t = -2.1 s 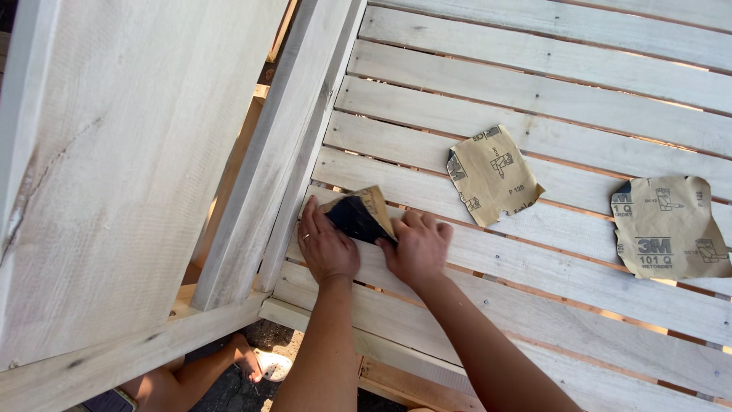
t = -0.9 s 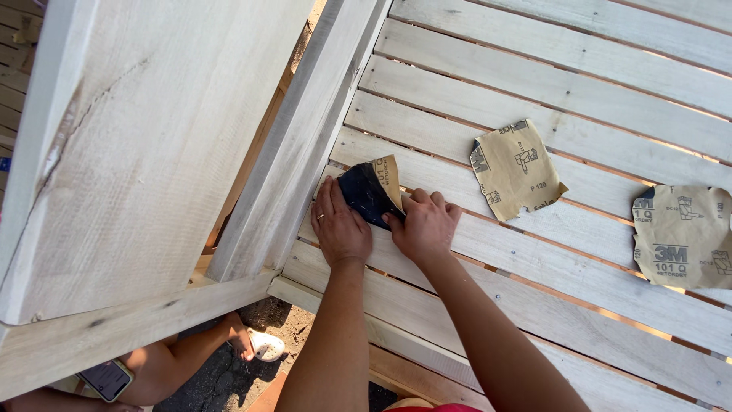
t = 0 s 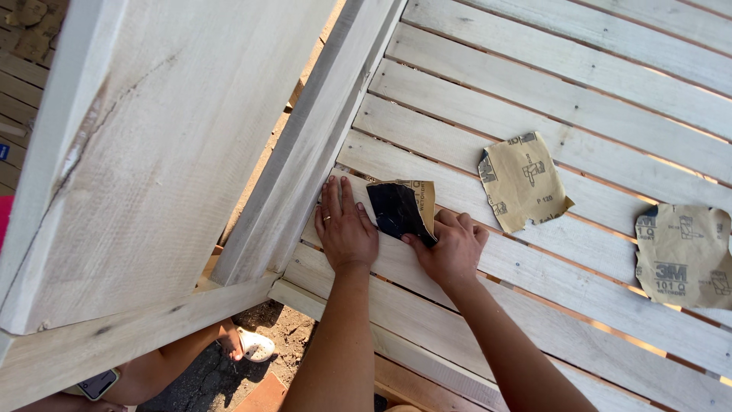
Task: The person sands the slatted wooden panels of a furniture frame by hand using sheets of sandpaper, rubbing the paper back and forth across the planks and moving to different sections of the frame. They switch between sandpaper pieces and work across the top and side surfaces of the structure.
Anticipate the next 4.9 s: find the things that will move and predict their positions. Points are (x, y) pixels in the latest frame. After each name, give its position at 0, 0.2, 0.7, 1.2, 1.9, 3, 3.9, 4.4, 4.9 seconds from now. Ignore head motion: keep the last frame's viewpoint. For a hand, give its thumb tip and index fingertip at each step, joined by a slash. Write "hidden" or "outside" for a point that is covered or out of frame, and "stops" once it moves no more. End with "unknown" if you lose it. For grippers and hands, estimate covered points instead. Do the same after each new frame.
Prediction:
folded black sandpaper: (403, 209) (381, 198) (404, 203) (393, 196) (397, 206) (444, 136) (406, 126) stops
worn tan-backed P120 sandpaper sheet: (524, 181) (524, 181) (524, 181) (524, 181) (524, 181) (524, 181) (426, 222) (399, 191) (398, 193)
left hand: (359, 205)/(342, 177) (361, 206)/(343, 177) (366, 202)/(350, 174) (368, 203)/(350, 174) (361, 211)/(345, 181) (361, 205)/(346, 175) (360, 200)/(342, 171) (355, 190)/(336, 161) (345, 196)/(329, 167)
right hand: (395, 237)/(409, 227) (392, 234)/(413, 230) (399, 230)/(417, 208) (399, 229)/(418, 206) (401, 238)/(421, 220) (457, 162)/(495, 142) (394, 262)/(398, 219) (380, 230)/(376, 189) (370, 231)/(365, 190)

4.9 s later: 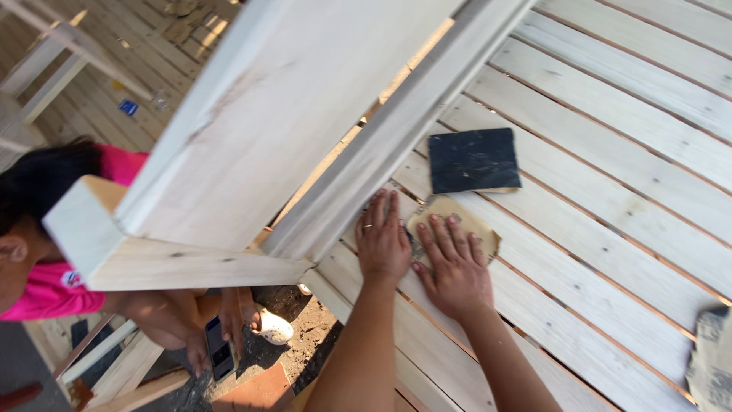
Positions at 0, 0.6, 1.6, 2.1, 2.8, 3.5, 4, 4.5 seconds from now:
worn tan-backed P120 sandpaper sheet: (453, 233) (592, 396) outside outside hidden hidden hidden hidden
left hand: (401, 222)/(393, 192) (381, 229)/(380, 201) outside unknown
right hand: (417, 263)/(422, 222) (517, 382)/(545, 347) outside unknown

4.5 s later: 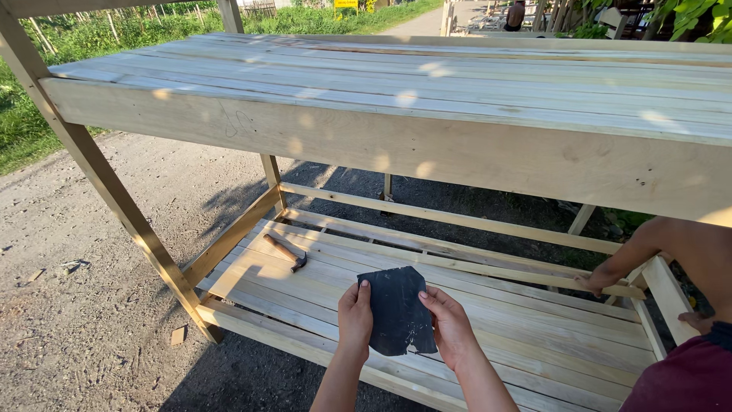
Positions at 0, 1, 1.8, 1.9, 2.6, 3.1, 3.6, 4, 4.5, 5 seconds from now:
worn tan-backed P120 sandpaper sheet: (397, 310) (392, 312) (372, 313) (368, 311) (269, 335) (133, 368) outside outside outside outside
left hand: (364, 281)/(380, 289) (358, 281)/(374, 287) (336, 290)/(351, 298) (334, 294)/(346, 302) (255, 329)/(267, 329) (100, 382)/(115, 375) outside outside outside unknown
right hand: (422, 294)/(414, 288) (420, 296)/(412, 293) (400, 303)/(395, 302) (397, 302)/(392, 301) (295, 316)/(290, 318) (156, 325)/(147, 333) outside outside outside outside

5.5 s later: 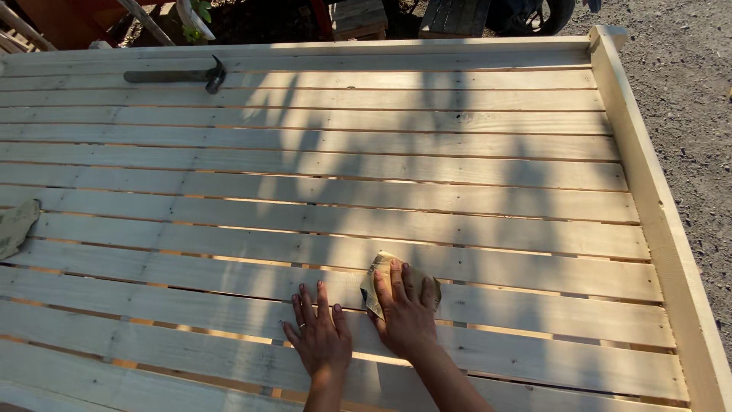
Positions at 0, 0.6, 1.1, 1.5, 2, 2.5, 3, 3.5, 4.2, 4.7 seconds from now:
worn tan-backed P120 sandpaper sheet: (399, 287) (389, 261) (578, 291) (314, 256) (582, 293) (367, 266) (435, 264) (590, 355) (596, 379) (575, 375)
left hand: (337, 306)/(317, 282) (333, 312)/(308, 290) (333, 308)/(308, 288) (335, 311)/(302, 291) (331, 309)/(306, 287) (323, 311)/(299, 289) (329, 304)/(303, 283) (382, 332)/(363, 300) (410, 345)/(403, 312) (494, 357)/(488, 353)
right hand: (371, 312)/(379, 273) (361, 280)/(371, 241) (530, 277)/(553, 249) (299, 286)/(297, 254) (537, 285)/(561, 259) (349, 299)/(341, 267) (403, 280)/(410, 246) (546, 362)/(554, 323) (548, 369)/(577, 338) (530, 371)/(542, 337)

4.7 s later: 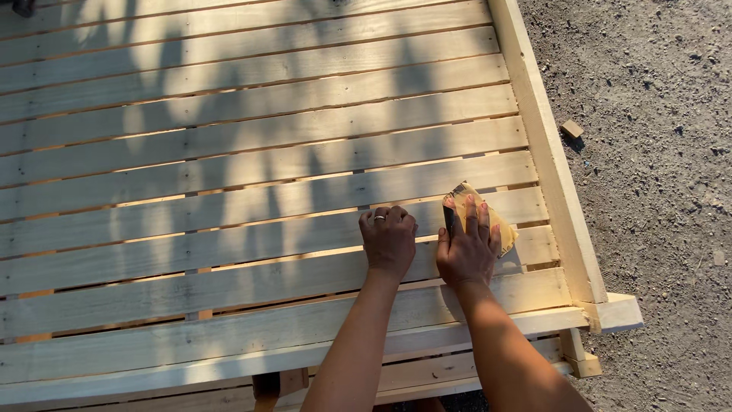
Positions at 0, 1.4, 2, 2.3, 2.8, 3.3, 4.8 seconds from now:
worn tan-backed P120 sandpaper sheet: (477, 222) (478, 223) (480, 222) (461, 232) (450, 227) (450, 221) (417, 198)
left hand: (412, 227)/(407, 225) (417, 234)/(413, 235) (392, 239)/(386, 229) (377, 247)/(356, 216) (382, 242)/(359, 210) (386, 242)/(363, 210) (347, 243)/(303, 236)
right hand: (442, 230)/(449, 199) (440, 235)/(449, 203) (444, 231)/(452, 199) (428, 250)/(425, 222) (421, 243)/(419, 213) (422, 240)/(419, 215) (409, 231)/(392, 211)

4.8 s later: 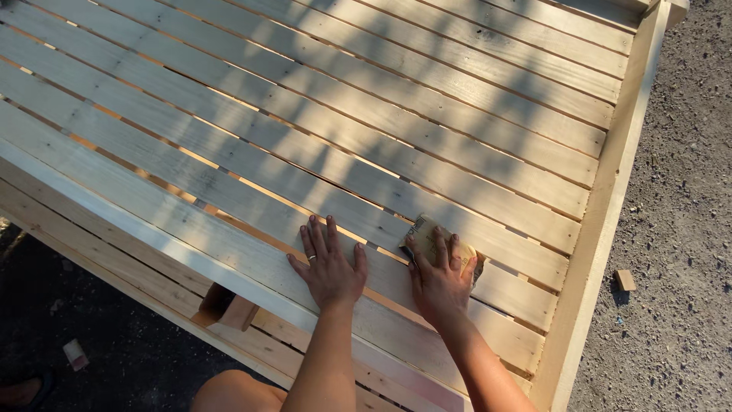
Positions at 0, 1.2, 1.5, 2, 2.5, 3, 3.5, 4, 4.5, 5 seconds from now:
worn tan-backed P120 sandpaper sheet: (443, 252) (445, 243) (448, 254) (448, 230) (457, 229) (459, 229) (463, 235) (462, 231) (456, 248) (448, 236)
right hand: (417, 275)/(414, 248) (420, 263)/(418, 241) (421, 272)/(419, 247) (415, 265)/(404, 255) (425, 260)/(424, 256) (409, 252)/(419, 250) (408, 253)/(418, 251) (416, 255)/(421, 258) (417, 274)/(417, 249) (412, 271)/(414, 248)

